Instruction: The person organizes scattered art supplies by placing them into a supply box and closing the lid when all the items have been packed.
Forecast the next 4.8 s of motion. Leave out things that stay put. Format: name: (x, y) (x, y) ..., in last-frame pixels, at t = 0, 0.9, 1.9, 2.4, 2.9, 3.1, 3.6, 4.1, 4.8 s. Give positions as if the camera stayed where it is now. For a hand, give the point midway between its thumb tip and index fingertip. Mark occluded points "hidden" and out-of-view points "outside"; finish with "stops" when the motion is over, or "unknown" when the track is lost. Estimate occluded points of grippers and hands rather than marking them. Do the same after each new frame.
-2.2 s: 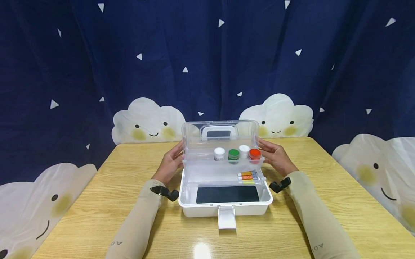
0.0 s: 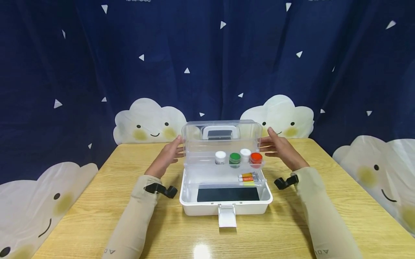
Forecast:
white supply box with clear lid: (225, 173) (225, 175) (225, 177) (224, 172) (223, 167) (223, 166) (222, 163) (222, 160) (222, 158)
left hand: (185, 138) (186, 140) (193, 150) stops
right hand: (265, 136) (264, 140) (259, 146) (257, 147) (256, 147) (255, 147) stops

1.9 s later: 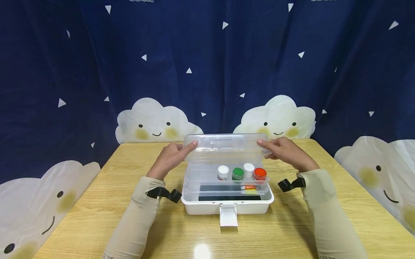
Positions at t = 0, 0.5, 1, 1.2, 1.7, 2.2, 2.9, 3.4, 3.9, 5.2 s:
white supply box with clear lid: (227, 176) (226, 172) (224, 167) (224, 166) (223, 162) (223, 160) (223, 157) stops
right hand: (261, 146) (259, 147) (257, 146) (256, 147) (255, 147) (255, 147) (254, 149) (254, 150) stops

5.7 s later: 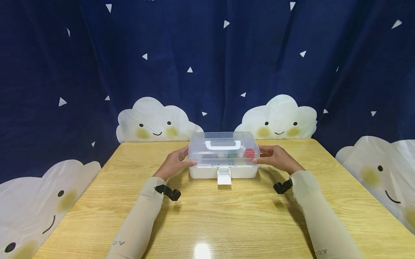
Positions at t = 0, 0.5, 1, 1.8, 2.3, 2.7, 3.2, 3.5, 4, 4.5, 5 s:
left hand: (195, 152) (202, 148) (220, 158) (220, 162) (218, 161) (218, 158) unknown
right hand: (256, 153) (255, 146) (237, 153) (234, 163) (234, 162) (233, 159) (233, 159) (232, 159) (233, 161) (230, 163) (230, 159)

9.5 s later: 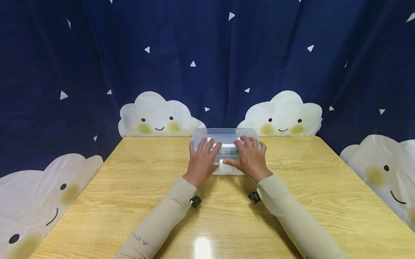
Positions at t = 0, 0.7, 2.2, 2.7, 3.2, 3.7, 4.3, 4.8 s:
right hand: (232, 153) (232, 153) (232, 153) (232, 153) (232, 153) (233, 153) (234, 150) (240, 146)

